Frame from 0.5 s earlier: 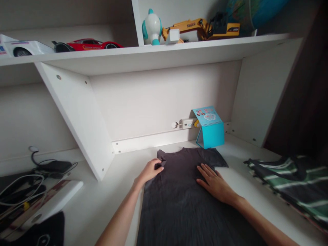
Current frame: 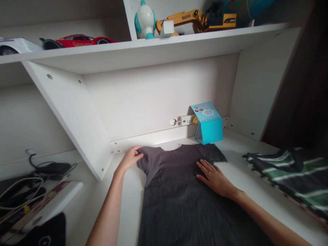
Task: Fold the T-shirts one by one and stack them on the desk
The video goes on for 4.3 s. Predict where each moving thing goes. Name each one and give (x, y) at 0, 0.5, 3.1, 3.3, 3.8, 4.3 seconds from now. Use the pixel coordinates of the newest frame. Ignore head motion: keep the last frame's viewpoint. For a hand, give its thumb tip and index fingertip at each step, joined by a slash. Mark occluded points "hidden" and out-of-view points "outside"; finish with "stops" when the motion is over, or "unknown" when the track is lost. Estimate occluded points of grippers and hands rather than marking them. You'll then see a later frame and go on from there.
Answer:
dark gray T-shirt with orange CHINA print: (184, 195) (183, 195) (208, 215) (208, 211) (206, 203) (205, 206)
left hand: (142, 156)/(143, 150) (166, 166)/(165, 157) (166, 151)/(167, 153) (172, 169)/(172, 163) (174, 173)/(170, 163) (170, 170)/(166, 157)

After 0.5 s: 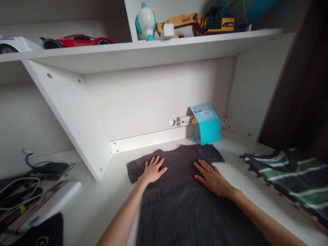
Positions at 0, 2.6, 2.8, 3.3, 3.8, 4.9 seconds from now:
dark gray T-shirt with orange CHINA print: (182, 195) (206, 214) (206, 210) (204, 203) (203, 206) (205, 231)
left hand: (165, 166)/(164, 158) (165, 152)/(166, 153) (171, 169)/(171, 163) (172, 173)/(169, 163) (169, 170)/(165, 157) (164, 164)/(164, 160)

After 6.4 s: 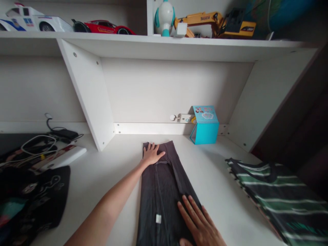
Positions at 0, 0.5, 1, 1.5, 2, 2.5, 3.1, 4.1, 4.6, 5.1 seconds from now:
dark gray T-shirt with orange CHINA print: (167, 191) (167, 191) (170, 205) (172, 179) (171, 178) (175, 167) (181, 175) (178, 193) (266, 196) (288, 200)
left hand: (166, 152)/(160, 144) (155, 239)/(168, 203) (143, 220)/(160, 216) (154, 154)/(158, 153) (154, 154)/(156, 151) (151, 157)/(160, 151) (163, 190)/(168, 185) (157, 181)/(160, 172) (226, 174)/(219, 153) (256, 188)/(240, 166)

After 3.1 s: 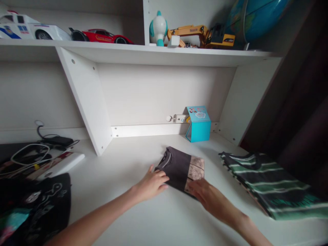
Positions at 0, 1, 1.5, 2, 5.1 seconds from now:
dark gray T-shirt with orange CHINA print: (182, 172) (179, 187) (249, 179) (269, 183) (258, 180)
black T-shirt with white lettering: (45, 202) (45, 202) (45, 202) hidden (98, 130)
left hand: (167, 186)/(170, 182) (160, 178)/(162, 170) (221, 165)/(214, 147) (246, 176)/(232, 158) (103, 101)/(98, 88)
right hand: (195, 192)/(187, 189) (200, 179)/(195, 172) unknown

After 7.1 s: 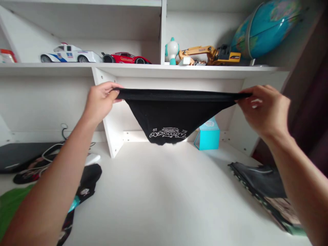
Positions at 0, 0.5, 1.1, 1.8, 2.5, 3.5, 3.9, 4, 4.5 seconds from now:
black T-shirt with white lettering: (172, 115) (180, 195) (177, 191) (167, 184) stops
left hand: (120, 90)/(126, 89) (148, 209)/(151, 211) (149, 151)/(152, 147) (156, 158)/(153, 152) unknown
right hand: (239, 97)/(237, 95) (242, 220)/(228, 205) (190, 177)/(192, 168) (180, 159)/(185, 153) unknown

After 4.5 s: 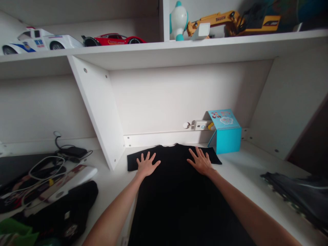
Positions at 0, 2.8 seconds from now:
left hand: (159, 162)/(154, 154) (175, 167)/(173, 159)
right hand: (187, 160)/(189, 150) outside

